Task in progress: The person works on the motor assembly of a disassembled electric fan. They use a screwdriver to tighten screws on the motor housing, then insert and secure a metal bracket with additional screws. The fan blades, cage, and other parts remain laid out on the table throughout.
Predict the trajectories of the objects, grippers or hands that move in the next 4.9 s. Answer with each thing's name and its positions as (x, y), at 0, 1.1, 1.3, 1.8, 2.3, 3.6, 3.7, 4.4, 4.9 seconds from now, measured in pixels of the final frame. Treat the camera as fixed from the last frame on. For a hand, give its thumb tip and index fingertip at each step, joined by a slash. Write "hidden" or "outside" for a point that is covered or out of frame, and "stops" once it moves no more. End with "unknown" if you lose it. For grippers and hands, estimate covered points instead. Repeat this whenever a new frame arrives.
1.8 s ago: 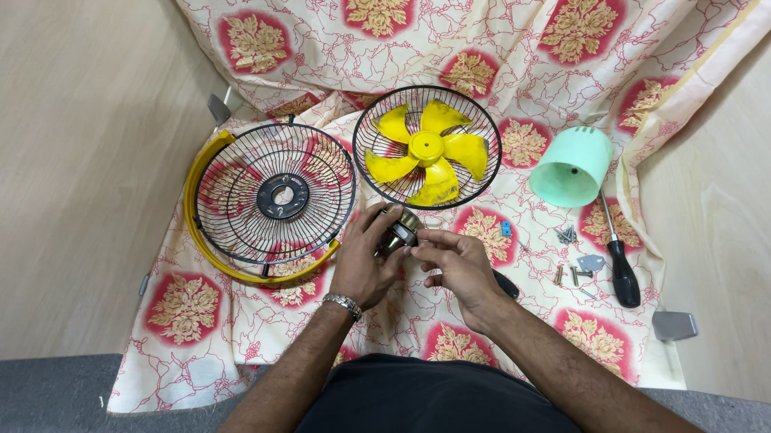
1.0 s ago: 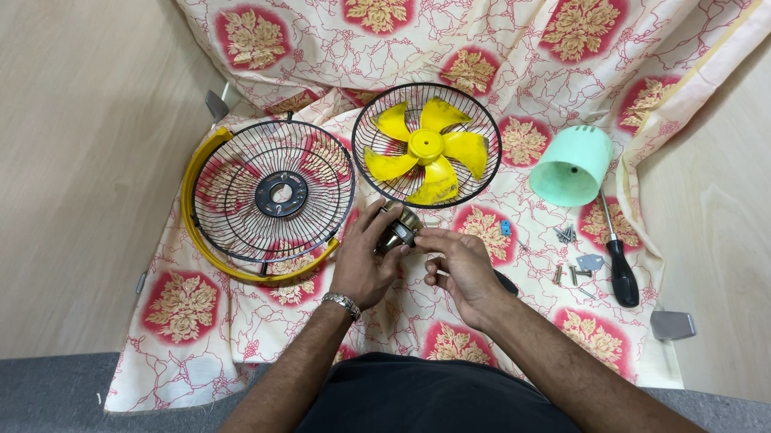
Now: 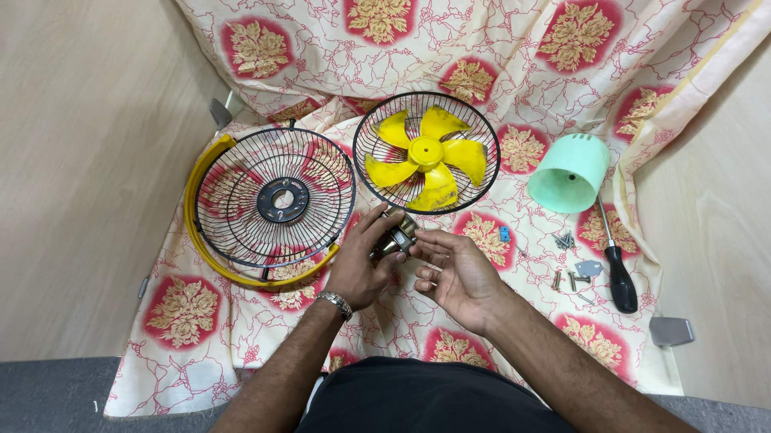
left hand: (401, 258)/(401, 214) (400, 258)/(401, 213) (400, 257)/(401, 213) (399, 257)/(400, 212) (399, 258)/(400, 213) (400, 257)/(398, 216) (403, 257)/(396, 214) (411, 253)/(374, 225) (408, 255)/(373, 225)
right hand: (423, 232)/(417, 236) (423, 232)/(419, 240) (426, 233)/(416, 238) (430, 231)/(420, 238) (429, 229)/(425, 237) (415, 239)/(421, 238) (417, 236)/(422, 235) (403, 241)/(404, 221) (401, 242)/(396, 243)

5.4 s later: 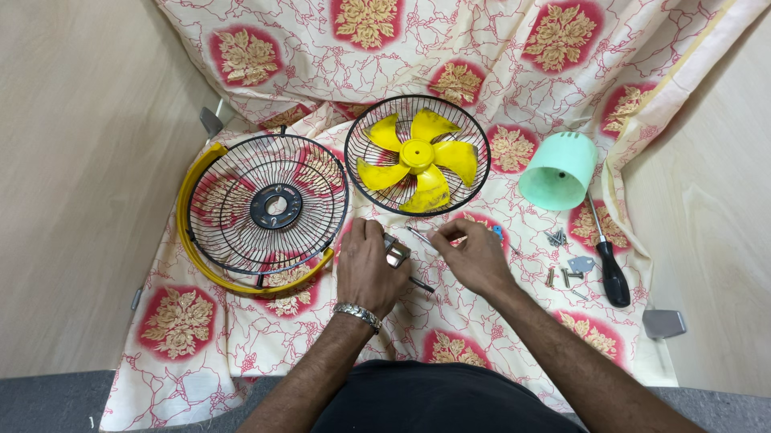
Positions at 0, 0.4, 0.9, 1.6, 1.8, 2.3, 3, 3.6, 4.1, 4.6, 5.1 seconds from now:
black-handled screwdriver: (429, 242) (429, 242) (460, 269) (484, 273) (482, 273) (468, 275) (466, 277) (468, 279) (469, 276) (469, 270) (466, 276)
right hand: (431, 238)/(438, 238) (481, 280)/(503, 256) (474, 294)/(482, 277) (493, 286)/(492, 277) (491, 285)/(489, 277) (477, 292)/(475, 281) (477, 294)/(473, 283) (480, 297)/(476, 283) (479, 295)/(476, 282) (479, 281)/(478, 283) (478, 291)/(482, 286)

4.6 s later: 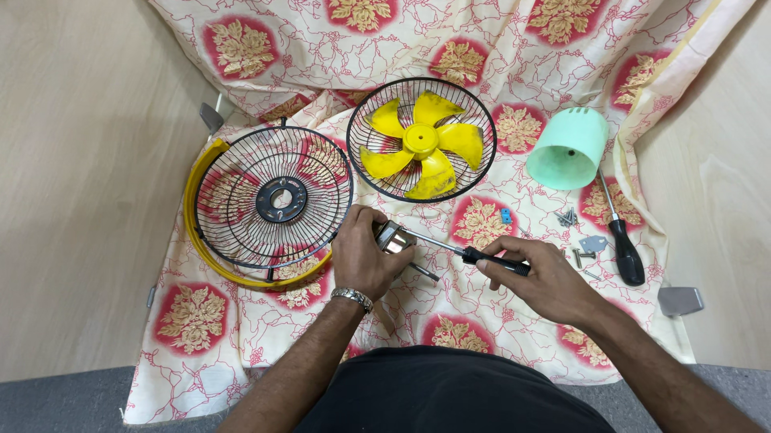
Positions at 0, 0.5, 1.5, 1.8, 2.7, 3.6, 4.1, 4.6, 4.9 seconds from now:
right hand: (481, 266)/(481, 267) (481, 276)/(485, 270) (487, 259)/(485, 283) (484, 267)/(492, 272) (476, 276)/(487, 274) (481, 251)/(485, 278) (475, 276)/(481, 262) (469, 275)/(476, 277) (467, 270)/(475, 274)

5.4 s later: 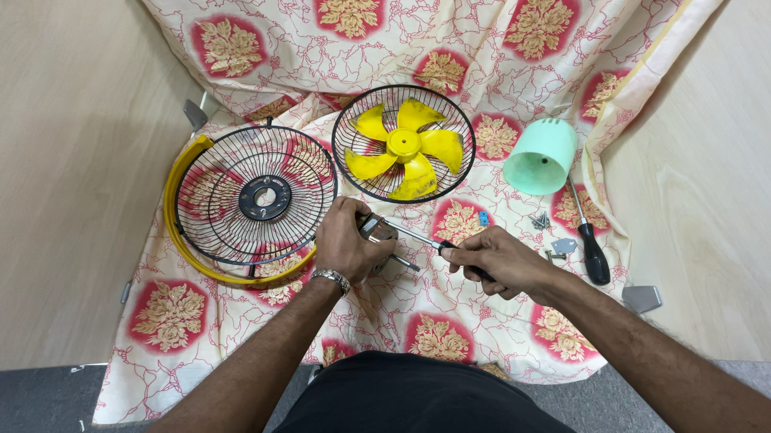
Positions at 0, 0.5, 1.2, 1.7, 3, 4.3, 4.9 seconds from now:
metal fan motor: (376, 235) (375, 234) (376, 232) (374, 234) (362, 235) stops
black-handled screwdriver: (445, 249) (445, 254) (444, 250) (444, 245) (422, 225) (411, 209) (417, 215)
left hand: (390, 244)/(364, 216) (392, 248)/(363, 219) (396, 244)/(363, 219) (386, 242)/(360, 217) (376, 229)/(340, 208) (367, 234)/(332, 213) (373, 233)/(334, 210)
right hand: (444, 255)/(459, 279) (451, 247)/(453, 275) (452, 267)/(463, 257) (448, 258)/(456, 255) (428, 237)/(438, 236) (412, 205)/(433, 230) (429, 226)/(435, 208)

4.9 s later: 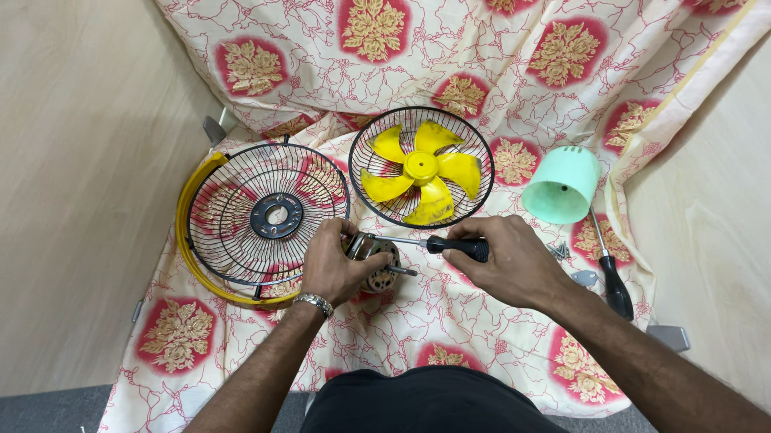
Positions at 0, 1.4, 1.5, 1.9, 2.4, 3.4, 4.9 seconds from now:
black-handled screwdriver: (434, 244) (424, 235) (424, 236) (422, 242) (436, 253) (478, 283) (471, 281)
left hand: (389, 258)/(351, 233) (382, 259)/(357, 238) (382, 258)/(358, 238) (380, 261)/(349, 241) (386, 264)/(355, 238) (406, 280)/(375, 242) (399, 272)/(363, 233)
right hand: (445, 256)/(452, 238) (436, 247)/(445, 233) (434, 247)/(445, 234) (435, 249)/(443, 254) (450, 256)/(451, 272) (483, 301)/(491, 286) (469, 292)/(486, 289)

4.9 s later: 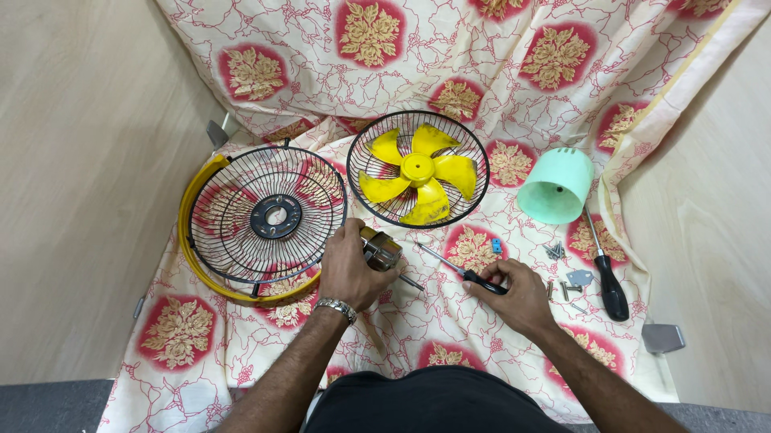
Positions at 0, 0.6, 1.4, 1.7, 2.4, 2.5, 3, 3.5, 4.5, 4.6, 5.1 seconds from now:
metal fan motor: (379, 253) (378, 264) (385, 265) (385, 268) (380, 264) (380, 267) stops
long silver screw: hidden hidden (551, 251) (550, 253) (505, 243) (495, 248) (449, 275) (451, 286) (389, 280) (388, 280) (383, 282)
left hand: (398, 269)/(362, 232) (393, 280)/(359, 242) (402, 281)/(371, 239) (401, 300)/(368, 237) (390, 285)/(362, 244) (394, 282)/(365, 239) (388, 306)/(350, 249) (390, 290)/(361, 253) (367, 293)/(367, 284) (363, 291)/(365, 285) (359, 284)/(358, 283)
right hand: (467, 290)/(484, 287) (474, 295)/(489, 281) (551, 260)/(558, 254) (551, 260)/(559, 258) (509, 253)/(509, 248) (497, 256)/(496, 250) (459, 284)/(454, 279) (456, 292)/(458, 288) (390, 291)/(384, 272) stops

